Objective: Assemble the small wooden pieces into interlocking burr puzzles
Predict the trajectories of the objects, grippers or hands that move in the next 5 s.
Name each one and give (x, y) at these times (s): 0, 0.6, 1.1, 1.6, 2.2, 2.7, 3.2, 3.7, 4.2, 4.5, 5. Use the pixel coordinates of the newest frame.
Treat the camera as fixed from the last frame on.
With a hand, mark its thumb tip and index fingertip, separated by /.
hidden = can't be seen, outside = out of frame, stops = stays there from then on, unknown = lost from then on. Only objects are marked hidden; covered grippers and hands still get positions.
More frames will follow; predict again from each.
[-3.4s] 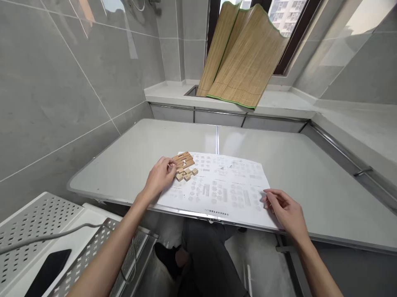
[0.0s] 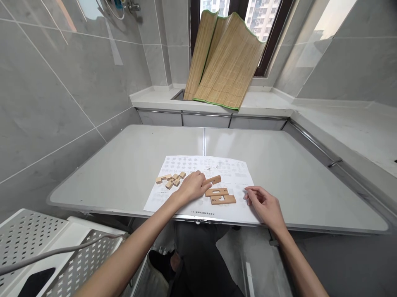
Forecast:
brown wooden slat with notched slot: (223, 200) (221, 201) (224, 186) (224, 186) (230, 181) (232, 179) (224, 188) (224, 187) (224, 188) stops
brown wooden slat with closed slot: (216, 192) (216, 192) (216, 192) (216, 192) (223, 193) (217, 178) (215, 178) (217, 177) (219, 178) (221, 179) (221, 181)
brown wooden slat with notched slot: (212, 181) (206, 179) (205, 183) (208, 181) (203, 182) stops
left hand: (210, 183)/(204, 187) (201, 182)/(206, 187) (201, 181)/(202, 187) (207, 181)/(205, 181) (223, 195)/(219, 192) (214, 182)/(218, 182) (214, 185)/(216, 179) (214, 190)/(218, 174) (213, 195)/(218, 175) (215, 194)/(220, 176) (213, 191)/(220, 176)
right hand: (247, 190)/(245, 192) (228, 205)/(227, 199) (228, 193)/(229, 191) (229, 190)/(231, 188) (235, 185)/(237, 185) (238, 183)/(234, 184) (230, 189)/(229, 192) (231, 189)/(230, 193) (230, 191)/(230, 193) (228, 192)/(228, 195) (227, 196)/(233, 207)

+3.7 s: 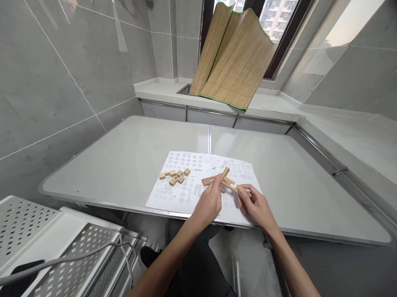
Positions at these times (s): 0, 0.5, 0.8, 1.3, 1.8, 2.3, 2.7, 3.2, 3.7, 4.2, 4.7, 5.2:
brown wooden slat with notched slot: (231, 187) (231, 188) (231, 189) (231, 190) (229, 185) (230, 186) (230, 186) (235, 180) (233, 180) (242, 190) (242, 191) (239, 192)
brown wooden slat with closed slot: (223, 176) (224, 177) (226, 179) (227, 181) (235, 188) (235, 189) (235, 189) (238, 183) (235, 185) hidden hidden hidden
brown wooden slat with notched slot: (210, 180) (210, 180) (210, 180) (210, 180) (210, 180) (210, 180) (210, 180) (215, 179) (217, 168) (253, 182) (249, 182) (244, 183)
left hand: (221, 190)/(226, 173) (219, 194)/(227, 174) (221, 193)/(228, 175) (221, 190)/(229, 175) (228, 197)/(236, 186) (226, 198)/(235, 190) (226, 198)/(236, 190) (213, 179)/(213, 176) (211, 169)/(211, 174) (248, 184)/(243, 182) (243, 184)/(236, 180) (242, 184)/(233, 179)
right hand: (239, 190)/(237, 193) (239, 191)/(236, 194) (237, 193)/(235, 195) (236, 196)/(240, 209) (233, 195)/(236, 206) (232, 197)/(236, 207) (233, 198)/(235, 206) (237, 191)/(238, 199) (236, 192)/(237, 199) (237, 195)/(242, 202) stops

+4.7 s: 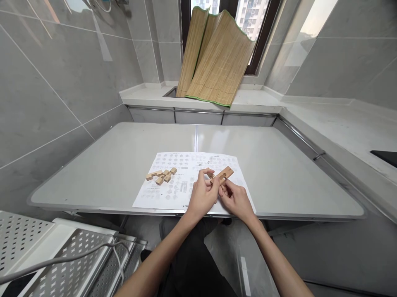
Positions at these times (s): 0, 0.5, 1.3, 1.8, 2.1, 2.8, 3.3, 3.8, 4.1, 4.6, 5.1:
brown wooden slat with notched slot: (221, 185) (219, 186) (212, 179) (213, 177) (213, 177) (232, 158) stops
brown wooden slat with closed slot: hidden hidden (214, 181) (214, 179) (213, 178) (232, 158) stops
brown wooden slat with notched slot: (223, 175) (220, 177) (214, 179) (214, 177) (213, 177) (232, 158) stops
left hand: (220, 177)/(215, 175) (220, 178)/(212, 174) (214, 179)/(204, 179) (210, 177)/(204, 175) (204, 178)/(199, 175) (196, 191)/(199, 192) (194, 191)/(198, 192) (194, 190)/(198, 192) (190, 191)/(194, 191) (150, 185)/(152, 175) (171, 191)/(167, 167)
right hand: (218, 188)/(224, 194) (217, 189)/(224, 195) (216, 188)/(221, 195) (217, 188)/(222, 194) (217, 185)/(224, 193) (234, 160)/(238, 164) (232, 161)/(236, 166) (224, 185)/(232, 195) (228, 192)/(233, 201) stops

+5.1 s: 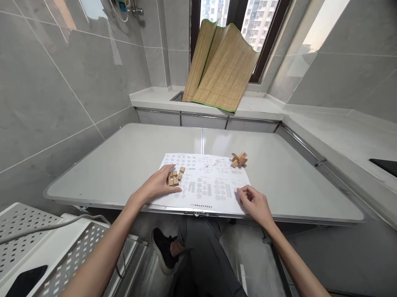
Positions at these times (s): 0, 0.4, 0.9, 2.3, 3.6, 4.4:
pale notched wooden puzzle blocks: (176, 177) (175, 174) (184, 172) (205, 185) (202, 189) (197, 184)
left hand: (181, 189)/(177, 166) (180, 184)/(177, 172) (191, 184)/(190, 166) (203, 196)/(198, 177) (204, 203)/(199, 177) (201, 194)/(193, 175)
right hand: (237, 189)/(241, 198) (238, 189)/(241, 198) (237, 189)/(240, 197) (209, 187)/(212, 185) (208, 188)/(206, 187) (208, 186)/(207, 183)

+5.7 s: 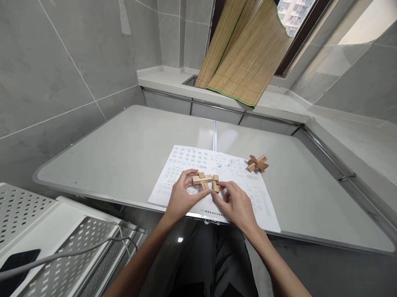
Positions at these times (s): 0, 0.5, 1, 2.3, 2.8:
pale notched wooden puzzle blocks: (206, 181) (206, 184) (209, 191) (218, 193) (263, 179)
left hand: (211, 190)/(198, 172) (213, 196)/(203, 174) (216, 205)/(209, 180) (217, 209)/(213, 178) (210, 191)/(208, 182)
right hand: (214, 191)/(216, 187) (223, 193)/(217, 185) (220, 193)/(216, 189) (225, 190)/(224, 203) (269, 182)/(270, 187)

